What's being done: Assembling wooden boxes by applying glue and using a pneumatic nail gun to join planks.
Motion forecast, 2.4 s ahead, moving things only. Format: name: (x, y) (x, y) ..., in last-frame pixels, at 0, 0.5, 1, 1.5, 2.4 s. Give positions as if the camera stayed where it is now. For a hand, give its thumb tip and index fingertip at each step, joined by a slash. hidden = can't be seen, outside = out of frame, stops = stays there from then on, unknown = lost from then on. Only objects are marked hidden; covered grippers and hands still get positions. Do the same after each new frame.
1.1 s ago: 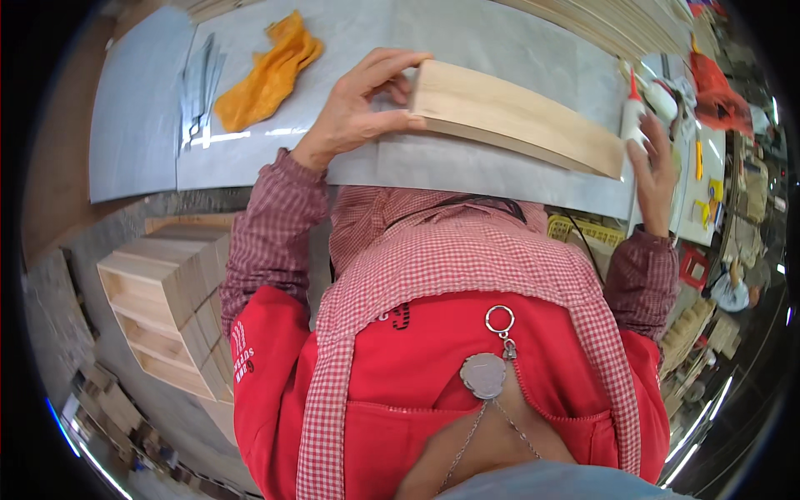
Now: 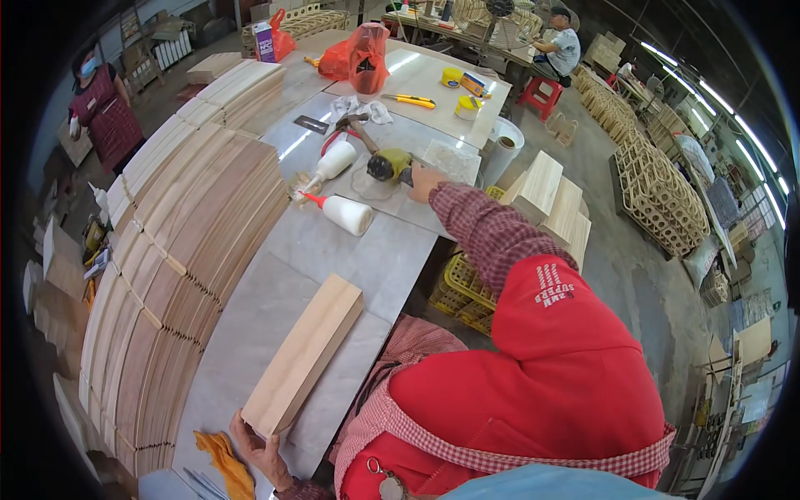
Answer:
long wooden box: (304, 356) (299, 351) (283, 389) (280, 395) (265, 401)
yellow-green pneumatic nail gun: (389, 165) (368, 187) (241, 343) (231, 363) (265, 368)
left hand: (276, 433)/(240, 409) (281, 415)/(244, 394) stops
right hand: (414, 189)/(417, 173) (407, 220)/(399, 211) (290, 374)/(293, 352) (276, 390)/(275, 370) (318, 399)/(288, 366)

